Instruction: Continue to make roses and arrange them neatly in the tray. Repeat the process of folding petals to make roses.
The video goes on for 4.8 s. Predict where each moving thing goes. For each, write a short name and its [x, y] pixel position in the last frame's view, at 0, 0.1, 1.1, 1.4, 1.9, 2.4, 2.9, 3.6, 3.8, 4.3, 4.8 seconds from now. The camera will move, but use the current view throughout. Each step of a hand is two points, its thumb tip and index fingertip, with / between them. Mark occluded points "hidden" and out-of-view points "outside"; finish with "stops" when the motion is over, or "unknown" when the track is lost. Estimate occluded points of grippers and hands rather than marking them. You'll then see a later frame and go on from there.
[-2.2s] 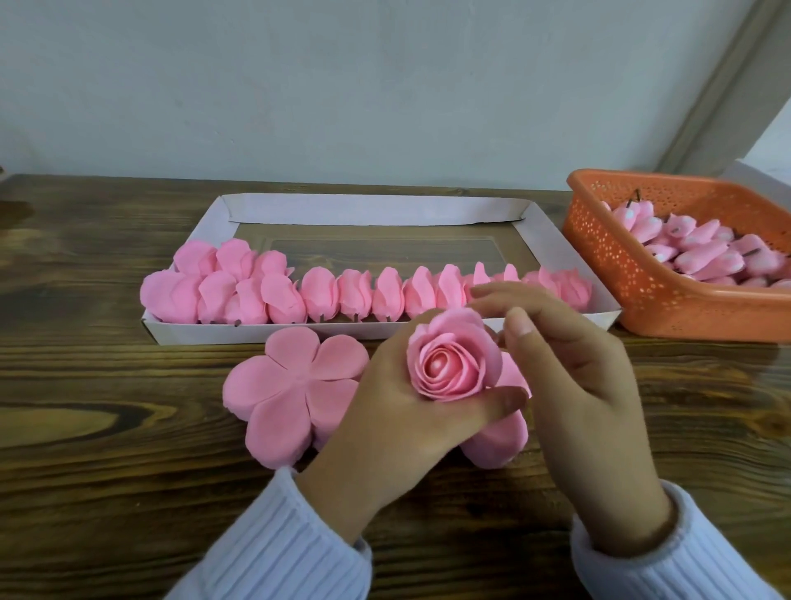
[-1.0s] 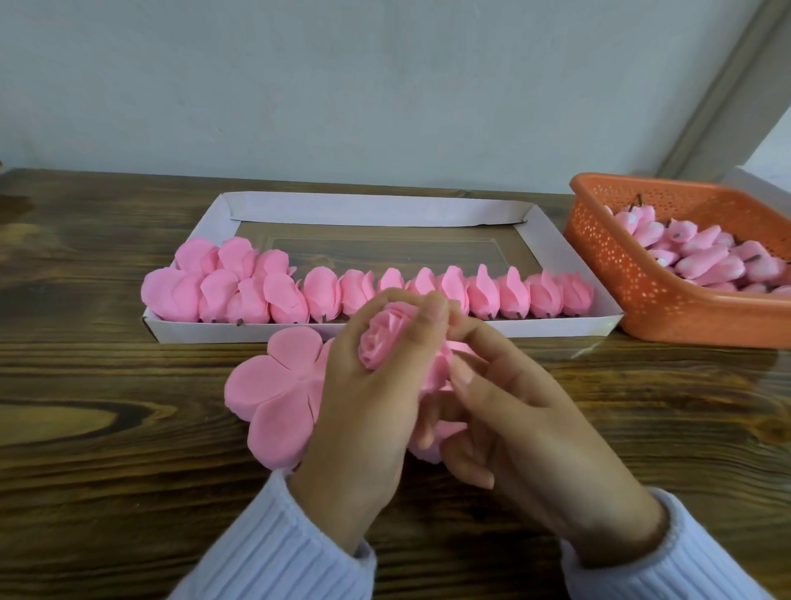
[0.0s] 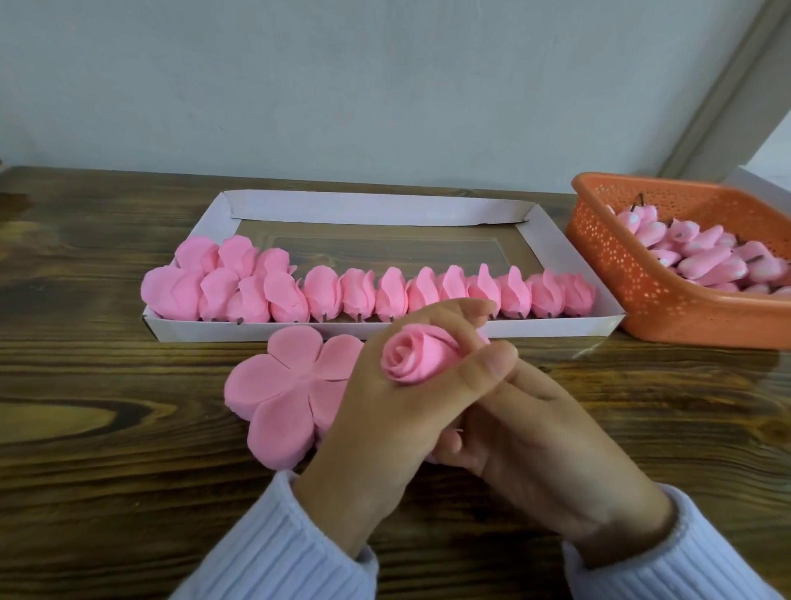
pink foam rose: [420, 354] [423, 359] [405, 351] [399, 349] [407, 347] [403, 344] [410, 358] [335, 194] [312, 233] [315, 244] [318, 256]
left hand: [510, 359]/[512, 353] [508, 351]/[515, 342] [487, 337]/[494, 354] [472, 324]/[485, 355] [474, 328]/[485, 352] [469, 322]/[470, 352] [446, 307]/[465, 373] [336, 295]/[380, 296] [341, 299]/[386, 303] [344, 301]/[390, 302] [355, 304]/[394, 306]
right hand: [449, 364]/[404, 371] [454, 351]/[413, 388] [445, 387]/[405, 357] [437, 375]/[397, 378] [432, 380]/[396, 361] [426, 383]/[407, 352] [413, 387]/[399, 355] [339, 188]/[324, 173] [317, 220]/[305, 220] unknown

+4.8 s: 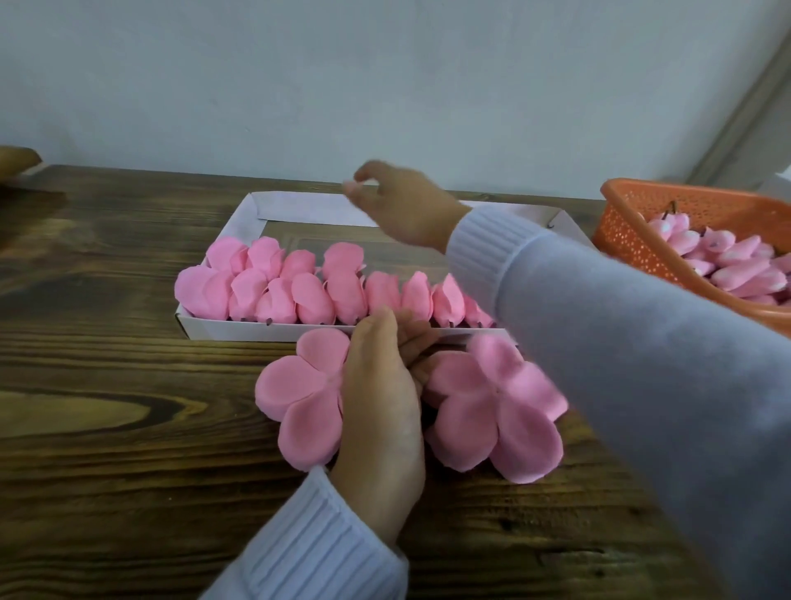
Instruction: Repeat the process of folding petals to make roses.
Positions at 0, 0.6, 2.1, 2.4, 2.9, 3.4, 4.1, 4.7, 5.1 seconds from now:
pink rosebud core with stem: hidden hidden outside [586, 314] [562, 333] [570, 331] [567, 334] [558, 330] [559, 345]
pink five-petal foam cutout: [497, 398] [497, 398] [497, 398] [497, 398] [493, 396] [495, 395] [496, 395] [512, 378] [518, 375]

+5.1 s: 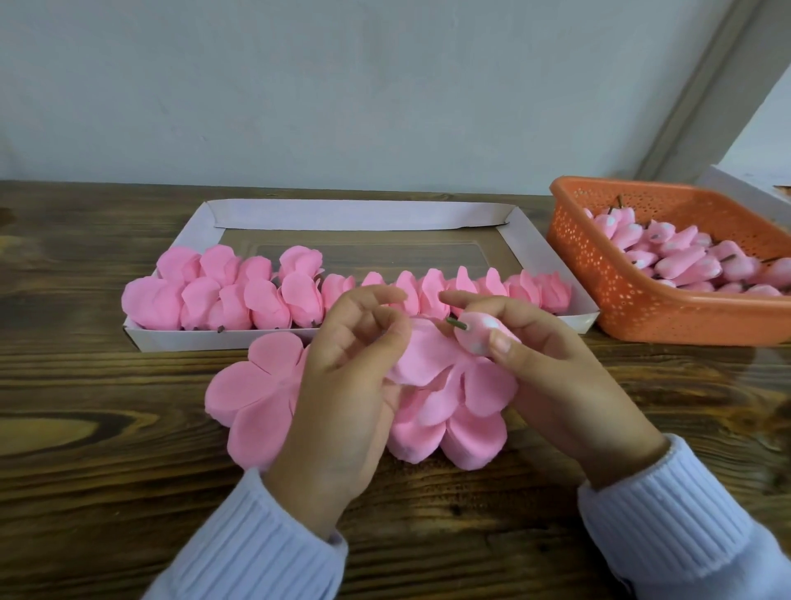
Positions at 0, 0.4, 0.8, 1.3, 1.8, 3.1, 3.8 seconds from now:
pink rosebud core with stem: [486, 334] [498, 339] [495, 334] [484, 328] [495, 313] [490, 331] [476, 343]
pink five-petal foam cutout: [452, 365] [459, 366] [454, 365] [461, 391] [468, 409] [436, 354] [419, 346]
left hand: [416, 328]/[413, 300] [411, 322]/[409, 298] [401, 324]/[403, 300] [483, 375]/[491, 356] [471, 381]/[461, 360] [429, 350]/[417, 327] [405, 335]/[394, 314]
right hand: [480, 339]/[455, 328] [507, 321]/[458, 342] [508, 324]/[454, 338] [499, 343]/[449, 330] [503, 320]/[454, 318] [464, 344]/[453, 324] [441, 355]/[446, 324]

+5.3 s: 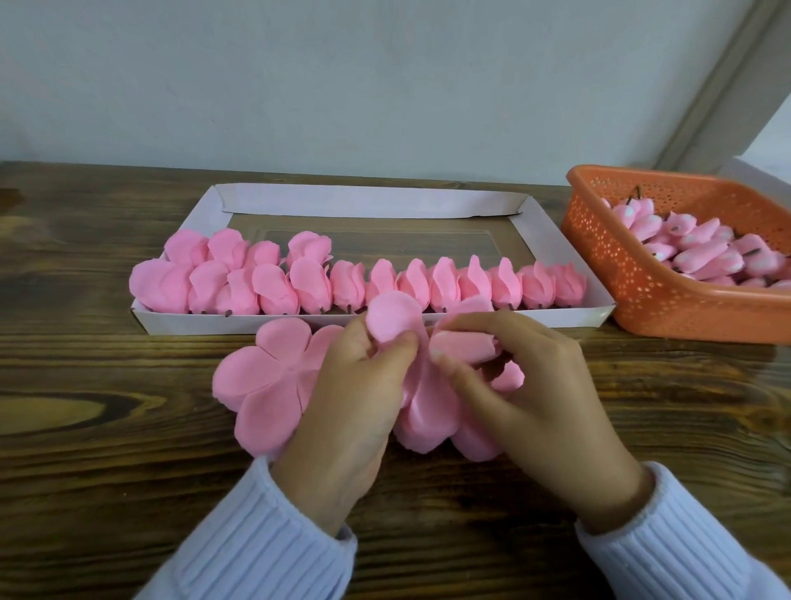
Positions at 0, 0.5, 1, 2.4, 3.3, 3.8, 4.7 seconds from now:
pink rosebud core with stem: [463, 346] [451, 336] [419, 325] [447, 344] [432, 335] [432, 351] [408, 334]
pink five-petal foam cutout: [426, 359] [461, 367] [462, 358] [464, 356] [459, 357] [456, 372] [438, 362]
left hand: [407, 333]/[422, 312] [458, 304]/[491, 358] [463, 334]/[474, 354] [486, 353]/[534, 343] [477, 325]/[498, 330] [506, 365]/[520, 332] [435, 300]/[466, 296]
right hand: [441, 355]/[435, 327] [446, 356]/[448, 325] [506, 307]/[508, 266] [470, 328]/[476, 321] [449, 358]/[448, 305] [439, 376]/[436, 346] [466, 346]/[454, 326]

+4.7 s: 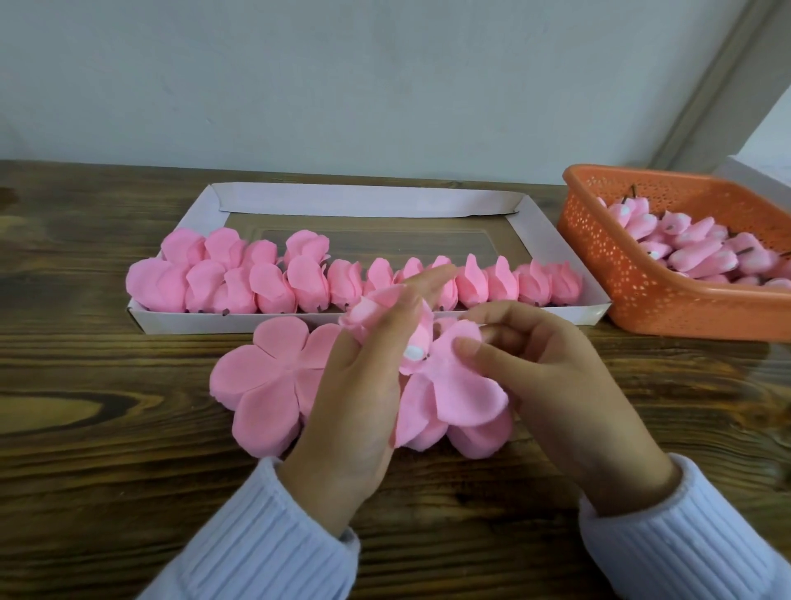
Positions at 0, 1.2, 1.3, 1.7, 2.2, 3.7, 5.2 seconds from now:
pink rosebud core with stem: [405, 332] [414, 336] [407, 329] [418, 330] [432, 323] [428, 348] [416, 341]
pink five-petal foam cutout: [435, 360] [441, 352] [431, 348] [426, 351] [434, 353] [456, 346] [429, 339]
left hand: [432, 297]/[463, 294] [481, 317]/[495, 368] [449, 302]/[468, 366] [438, 287]/[479, 333] [499, 356]/[481, 310] [496, 352]/[503, 345] [495, 365]/[495, 322]
right hand: [464, 343]/[451, 324] [498, 325]/[501, 291] [503, 319]/[500, 289] [424, 370]/[452, 329] [459, 349]/[437, 327] [464, 339]/[505, 294] [447, 355]/[417, 339]

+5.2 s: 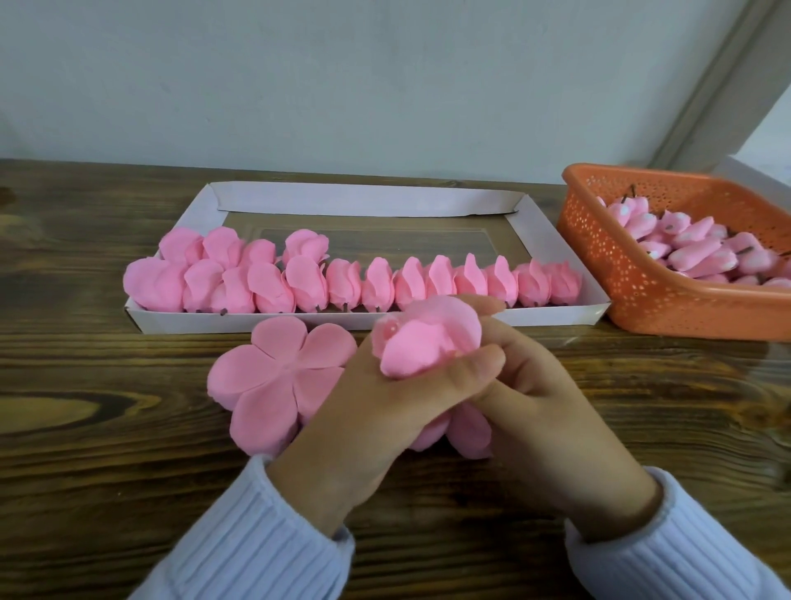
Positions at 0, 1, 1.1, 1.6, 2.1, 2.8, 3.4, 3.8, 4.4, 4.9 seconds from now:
pink rosebud core with stem: [414, 340] [399, 343] [405, 345] [427, 355] [397, 338] [392, 334] [411, 355] [404, 351] [409, 354] [394, 347]
pink five-petal foam cutout: [428, 339] [431, 333] [437, 336] [443, 349] [409, 333] [399, 334] [419, 357] [407, 352] [414, 354] [399, 348]
left hand: [493, 365]/[494, 322] [486, 333]/[492, 313] [489, 344]/[497, 330] [515, 384]/[514, 347] [487, 349]/[487, 348] [476, 340]/[466, 346] [502, 358]/[512, 345] [487, 337]/[497, 379] [497, 347]/[511, 380] [484, 333]/[469, 348]
right hand: [446, 355]/[415, 338] [473, 333]/[505, 292] [475, 332]/[506, 294] [498, 326]/[513, 286] [453, 337]/[442, 366] [442, 374]/[402, 340] [452, 355]/[401, 367] [439, 359]/[398, 361] [439, 352]/[390, 373] [448, 353]/[396, 329]

